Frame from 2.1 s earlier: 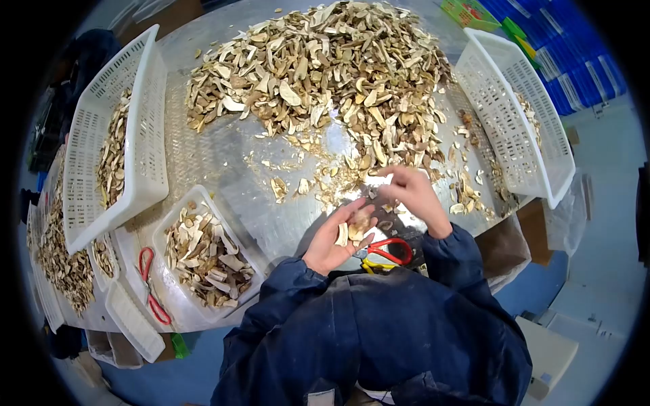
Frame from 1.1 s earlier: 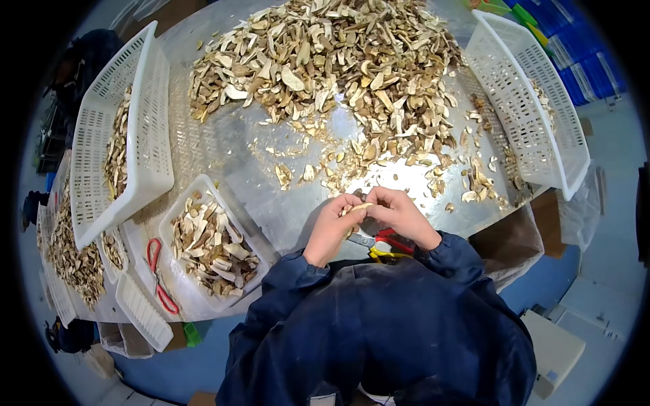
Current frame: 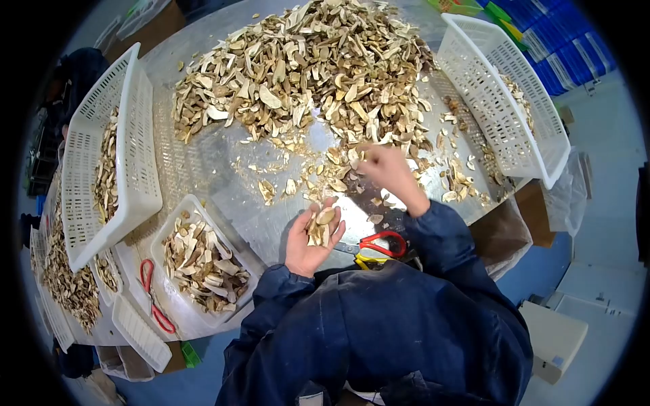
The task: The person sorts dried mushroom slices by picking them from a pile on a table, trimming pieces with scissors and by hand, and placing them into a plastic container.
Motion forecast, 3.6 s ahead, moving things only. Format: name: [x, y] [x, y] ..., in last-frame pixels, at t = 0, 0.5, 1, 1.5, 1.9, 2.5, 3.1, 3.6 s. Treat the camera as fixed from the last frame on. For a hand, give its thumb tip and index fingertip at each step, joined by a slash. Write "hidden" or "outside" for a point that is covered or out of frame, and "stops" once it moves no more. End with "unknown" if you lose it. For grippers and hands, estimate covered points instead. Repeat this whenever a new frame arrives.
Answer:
handful of dried mushroom slices: [321, 226] [308, 238] [315, 238] [320, 239] [308, 245] [192, 282] hidden hidden
left hand: [307, 211]/[315, 207] [296, 222]/[307, 214] [305, 219]/[317, 203] [310, 221]/[322, 206] [296, 229]/[303, 218] [190, 282]/[180, 274] [261, 268]/[266, 266] [181, 327]/[171, 317]
right hand: [362, 162]/[363, 154] [379, 158]/[378, 151] [367, 181]/[370, 181] [352, 182]/[358, 181] [339, 188]/[341, 178] [332, 191]/[323, 184] [278, 261]/[281, 264] [246, 263]/[254, 260]

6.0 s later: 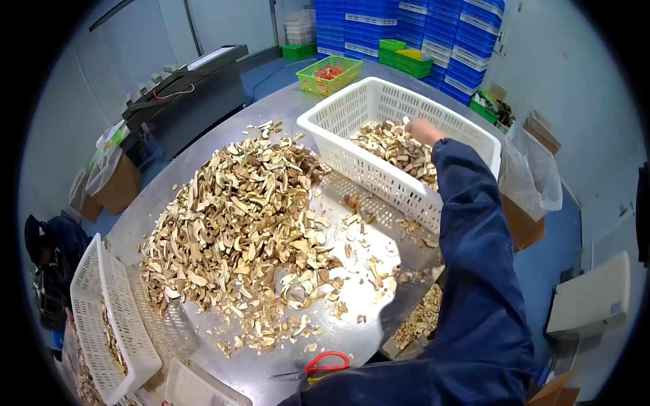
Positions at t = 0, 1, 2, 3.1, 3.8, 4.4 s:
translucent plastic tub: hidden [200, 382] [204, 401] stops
handful of dried mushroom slices: hidden hidden hidden [287, 359] [297, 353] [297, 351]

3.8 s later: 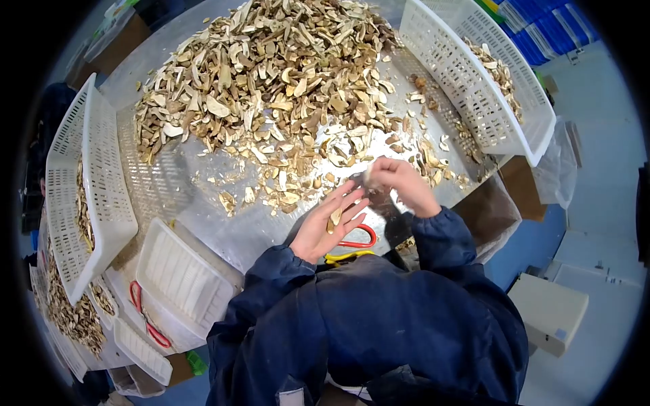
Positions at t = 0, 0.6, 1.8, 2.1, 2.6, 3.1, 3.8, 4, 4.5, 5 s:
handful of dried mushroom slices: [334, 219] [331, 217] [319, 228] [316, 235] [315, 234] [312, 231] [313, 235] [309, 237] [304, 251] [297, 246]
left hand: [339, 196]/[353, 185] [325, 195]/[340, 189] [316, 204]/[324, 206] [318, 206]/[327, 210] [318, 209]/[326, 210] [307, 209]/[315, 203] [309, 208]/[317, 200] [303, 212]/[311, 208] [304, 226]/[311, 223] [294, 227]/[304, 206]
right hand: [374, 172]/[371, 174] [359, 178]/[364, 177] [339, 161]/[344, 154] [354, 140]/[361, 140] [352, 140]/[357, 135] [349, 132]/[350, 127] [346, 167]/[349, 163] [334, 189]/[337, 181] [328, 182]/[334, 182] [322, 200]/[326, 198]

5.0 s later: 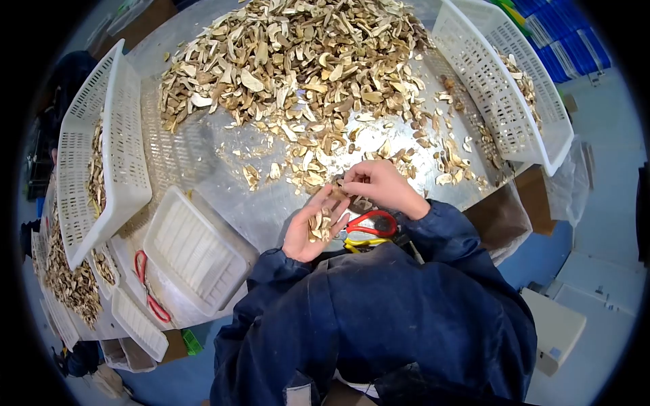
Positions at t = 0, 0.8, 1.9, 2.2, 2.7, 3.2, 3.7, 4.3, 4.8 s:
handful of dried mushroom slices: [320, 225] [322, 228] [309, 209] [310, 214] [310, 214] [310, 219] [306, 204] [307, 214] [307, 214]
left hand: [319, 205]/[331, 187] [328, 201]/[329, 184] [302, 193]/[303, 175] [304, 194]/[309, 180] [301, 191]/[309, 178] [302, 193]/[311, 182] [292, 188]/[299, 174] [296, 193]/[306, 176] [296, 192]/[303, 177]
right hand: [351, 182]/[355, 180] [387, 180]/[392, 183] [328, 166]/[331, 160] [331, 173]/[330, 172] [341, 133]/[345, 145] [338, 113]/[340, 108] [324, 152]/[329, 151] [333, 142]/[335, 148] [329, 151]/[326, 146]

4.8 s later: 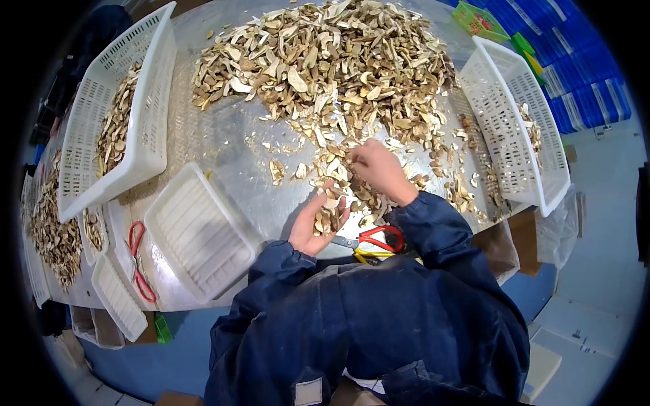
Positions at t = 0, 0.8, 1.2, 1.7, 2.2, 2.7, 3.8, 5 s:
handful of dried mushroom slices: [327, 217] [333, 230] [325, 236] [189, 228] [200, 232] stops
left hand: [323, 194]/[331, 182] [342, 204]/[344, 198] [338, 207]/[339, 203] [196, 222]/[184, 209] [304, 196]/[310, 178] [311, 188]/[323, 182] [313, 192]/[326, 185] [351, 200]/[351, 195]
right hand: [359, 163]/[357, 158] [352, 198]/[354, 199] [354, 207]/[356, 212] [350, 140]/[349, 138] [378, 137]/[368, 135] [337, 151]/[341, 148] [327, 137]/[330, 132] [360, 210]/[364, 210]

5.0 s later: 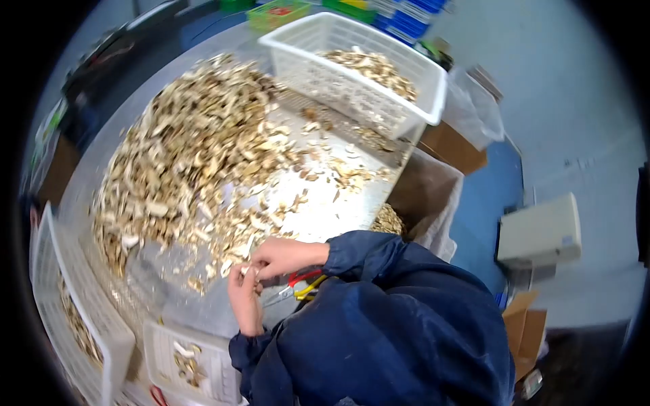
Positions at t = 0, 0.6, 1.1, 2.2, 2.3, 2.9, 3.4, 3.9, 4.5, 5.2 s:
handful of dried mushroom slices: [253, 279] [253, 285] [241, 278] [260, 280] [257, 281] [243, 284] [255, 286] [256, 283] [253, 291] [249, 300]
pale dried mushroom slice: hidden hidden hidden hidden hidden hidden [258, 208] [245, 264] [233, 278] [246, 272]
left hand: [249, 269]/[247, 265] [237, 268]/[245, 261] [226, 261]/[229, 251] [257, 264]/[258, 262] [254, 265]/[256, 261] [233, 268]/[234, 265] [241, 266]/[246, 261] [247, 263]/[245, 258] [233, 278]/[235, 273] [233, 282]/[237, 272]
right hand: [257, 273]/[264, 268] [251, 270]/[259, 271] [256, 172]/[252, 168] [263, 258]/[265, 261] [266, 235]/[265, 235] [270, 201]/[269, 199] [260, 208]/[258, 202] [252, 248]/[254, 251] [247, 272]/[252, 272] [250, 271]/[262, 278]

